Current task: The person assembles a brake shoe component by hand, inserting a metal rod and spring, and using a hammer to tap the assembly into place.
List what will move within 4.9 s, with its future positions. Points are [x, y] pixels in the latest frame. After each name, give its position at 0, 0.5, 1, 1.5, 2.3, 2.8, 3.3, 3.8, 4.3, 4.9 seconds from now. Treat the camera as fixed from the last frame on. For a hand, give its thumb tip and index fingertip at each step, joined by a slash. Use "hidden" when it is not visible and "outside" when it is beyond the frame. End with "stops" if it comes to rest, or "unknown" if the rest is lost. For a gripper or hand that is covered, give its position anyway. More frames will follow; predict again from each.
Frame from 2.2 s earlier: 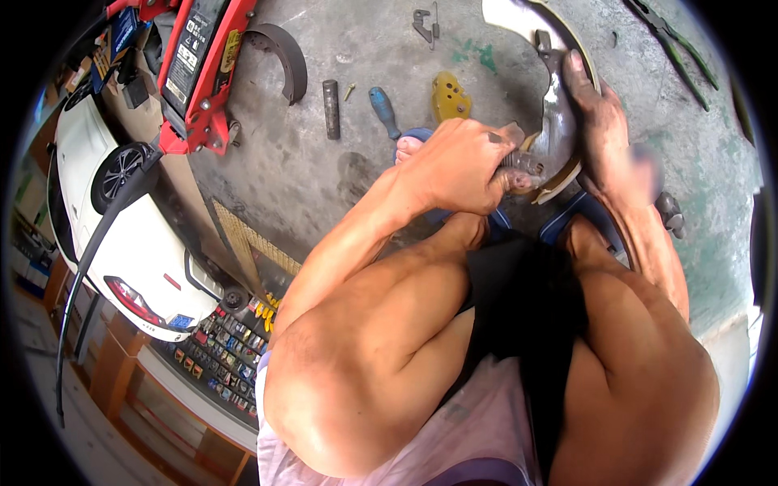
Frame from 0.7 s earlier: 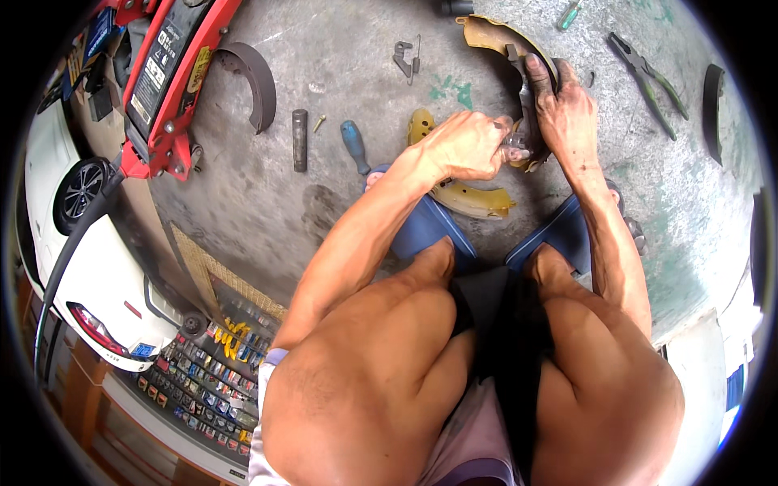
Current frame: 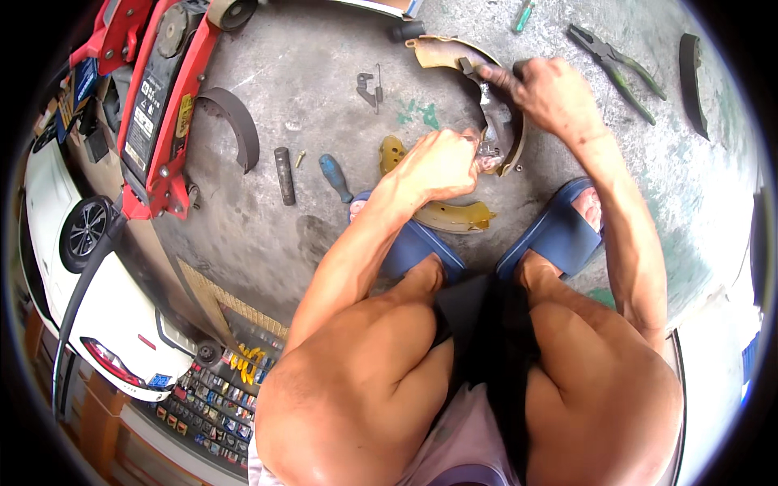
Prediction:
yellow brake shoe with metal lever: [494, 85] [497, 91] [496, 90] [502, 100] [503, 105] [505, 105] [507, 108] [506, 112] [501, 110] [492, 109]
green-handled screwdriver: [524, 17] [543, 22] [572, 169] [513, 167] [506, 165] [508, 165] hidden hidden hidden hidden
left hand: [477, 163]/[462, 151] [475, 167]/[460, 158] [473, 166]/[462, 155] [478, 177]/[468, 163] [478, 182]/[475, 166] [480, 188]/[477, 170] [477, 192]/[477, 170] [479, 185]/[477, 174] [483, 186]/[478, 170] [486, 183]/[475, 166]
right hand: [488, 71]/[526, 76] [536, 33]/[561, 23] [584, 194]/[565, 179] [529, 222]/[528, 169] [532, 202]/[531, 177] [528, 198]/[525, 172] [526, 211]/[524, 180] [518, 216]/[523, 183] [517, 201]/[522, 170] [520, 213]/[524, 174]

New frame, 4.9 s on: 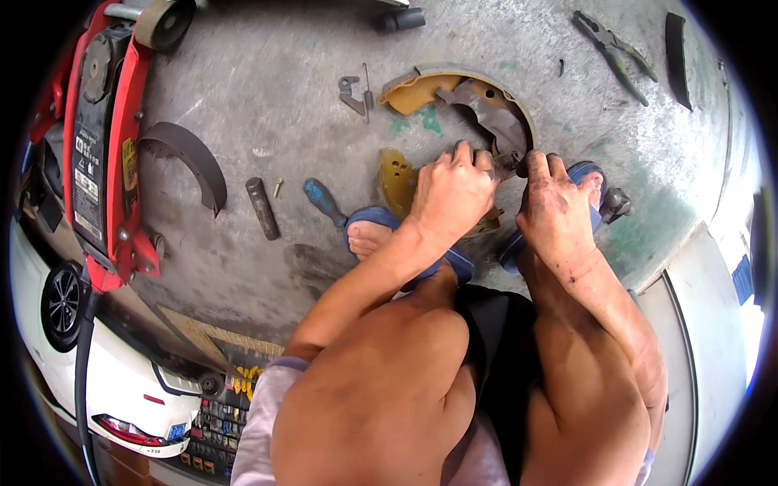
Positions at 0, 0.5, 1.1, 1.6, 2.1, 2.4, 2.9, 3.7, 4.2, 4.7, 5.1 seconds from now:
ball-peen hammer: [615, 204] [615, 204] [615, 204] [615, 204] [615, 204] [615, 204] [616, 210] [649, 237] [573, 291] [576, 284] [582, 304]
left hand: [487, 181]/[474, 165] [512, 204]/[519, 187] [516, 196]/[530, 176] [510, 198]/[526, 176] [504, 198]/[527, 175] [504, 197]/[527, 177] [506, 197]/[529, 176] [507, 191]/[527, 172] [508, 189]/[527, 172] [521, 188]/[526, 175] [519, 187]/[525, 172]
right hand: [529, 208]/[532, 171] [532, 198]/[528, 130] [563, 160]/[569, 133] [535, 171]/[539, 155] [539, 176]/[542, 158] [583, 187]/[587, 172] [603, 227]/[604, 225] [623, 255]/[631, 247] [580, 288]/[586, 268] [599, 299]/[598, 283] [596, 322]/[595, 306]

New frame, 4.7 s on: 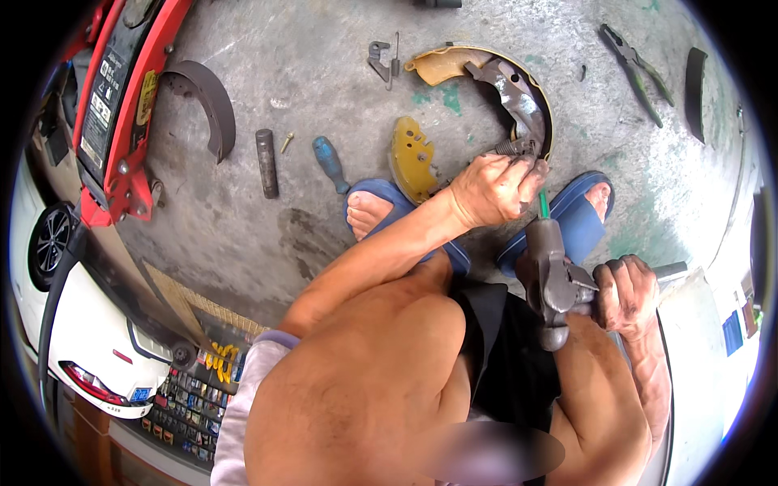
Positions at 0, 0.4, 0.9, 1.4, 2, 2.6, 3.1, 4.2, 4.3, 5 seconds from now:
yellow brake shoe with metal lever: [509, 80] [509, 80] [509, 80] [509, 80] [509, 80] [509, 80] [509, 80] [544, 68] [539, 68] [570, 92]
coil spring: [511, 147] [511, 147] [511, 147] [511, 147] [511, 147] [511, 147] [511, 147] hidden hidden [530, 154]
green-handled screwdriver: [543, 202] [544, 198] [538, 192] [543, 188] [545, 180] [548, 173] [544, 168] [470, 89] [468, 87] [476, 98]
ball-peen hammer: [576, 287] [581, 307] [586, 307] [573, 318] [584, 297] [588, 264] [583, 237] [631, 167] stops
left hand: [531, 181]/[537, 168] [529, 180]/[537, 166] [525, 176]/[535, 158] [521, 174]/[542, 153] [520, 173]/[539, 148] [526, 171]/[541, 146] [520, 164]/[540, 141] [499, 151]/[493, 115] [498, 148]/[494, 114] [504, 160]/[507, 133]
right hand: [598, 305]/[599, 286] [593, 328]/[595, 308] [604, 304]/[608, 279] [582, 358]/[591, 334] [575, 358]/[592, 329] [581, 283]/[611, 250] [582, 249]/[603, 225] [530, 93]/[555, 79] [526, 87]/[551, 77] [562, 78]/[567, 68]

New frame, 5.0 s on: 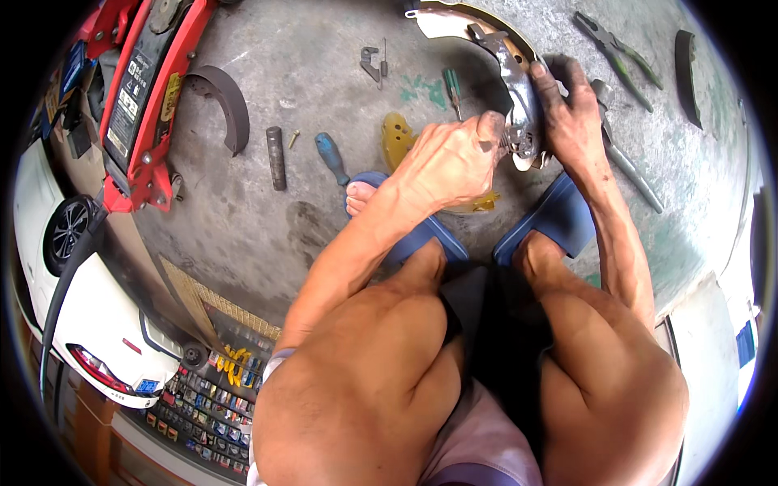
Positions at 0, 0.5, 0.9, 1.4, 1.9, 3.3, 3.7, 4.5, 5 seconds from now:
yellow brake shoe with metal lever: [515, 66] [536, 73] [528, 91] [561, 90] [576, 83] [563, 90] [568, 80] [561, 51] [564, 61]
coil spring: [502, 136] [503, 142] [494, 153] [508, 152] [516, 164] [504, 174] [502, 164] [501, 138] [497, 150]
forked metal adjuster rod: hidden [517, 140] [506, 149] [523, 148] [531, 162] [526, 174] [521, 163] [517, 136] [518, 149]
left hand: [487, 149]/[488, 123] [499, 155]/[489, 129] [487, 168]/[483, 140] [497, 174]/[490, 157] [503, 179]/[496, 158] [532, 207]/[511, 154] [531, 204]/[515, 147] [528, 167]/[500, 139] [521, 176]/[492, 129]
right hand: [534, 66]/[544, 59] [560, 60]/[546, 58] [546, 70]/[531, 77] [580, 81]/[563, 80] [597, 80]/[576, 76] [590, 74]/[552, 63] [604, 75]/[573, 57] [611, 67]/[591, 40] [612, 71]/[575, 50]

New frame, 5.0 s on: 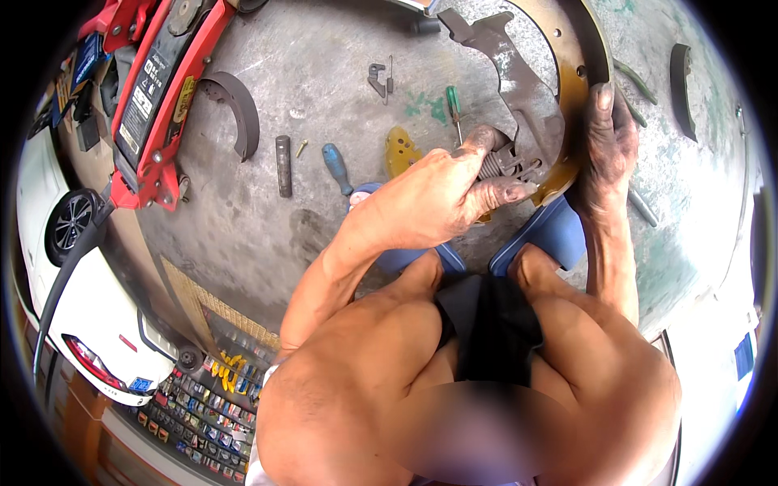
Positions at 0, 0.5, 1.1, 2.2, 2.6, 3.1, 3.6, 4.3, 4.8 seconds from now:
yellow brake shoe with metal lever: [554, 80] [537, 93] [527, 94] [556, 98] [569, 90] [564, 88] [543, 87] [544, 91] [554, 87]
coil spring: [491, 164] [483, 158] [482, 166] [493, 184] [487, 177] [489, 172] [478, 150] [461, 119] [474, 147]
forked metal adjuster rod: [511, 163] [501, 154] [498, 162] [486, 189] [481, 182] [478, 178] [450, 167] [474, 116] [473, 137]
left hand: [512, 188]/[487, 144] [494, 179]/[481, 146] [491, 186]/[483, 149] [502, 199]/[497, 170] [497, 194]/[487, 163] [493, 191]/[494, 162] [483, 181]/[480, 148] [483, 138]/[465, 95] [495, 168]/[485, 129]
right hand: [598, 87]/[566, 69] [579, 70]/[547, 67] [568, 75]/[537, 70] [546, 120]/[547, 71] [566, 106]/[567, 67] [563, 106]/[562, 66] [545, 97]/[537, 62] [545, 101]/[538, 79] [543, 95]/[543, 61]

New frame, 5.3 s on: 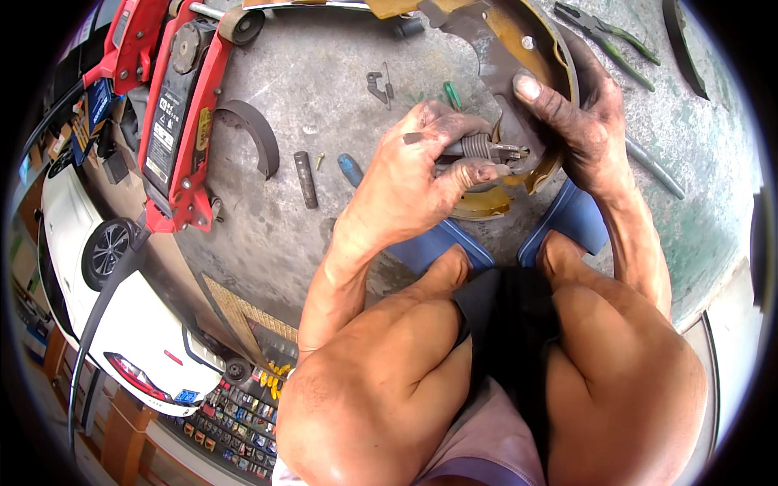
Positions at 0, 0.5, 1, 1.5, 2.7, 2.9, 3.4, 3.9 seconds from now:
coil spring: [477, 147] [483, 150] [482, 157] [476, 154] [448, 137] [446, 139] [470, 145] [454, 150]
forked metal adjuster rod: [472, 148] [475, 150] [470, 162] [467, 159] [453, 131] [450, 133] [454, 156] [528, 122]
left hand: [497, 177]/[482, 129] [502, 177]/[487, 128] [506, 185]/[483, 129] [487, 183]/[471, 141] [456, 148]/[457, 128] [457, 155]/[448, 127] [471, 165]/[463, 133] [465, 162]/[447, 134]
right hand: [524, 77]/[527, 32] [523, 82]/[524, 36] [526, 79]/[524, 36] [523, 78]/[518, 41] [526, 75]/[541, 45] [528, 74]/[542, 44] [489, 128]/[502, 128] [548, 95]/[549, 95]

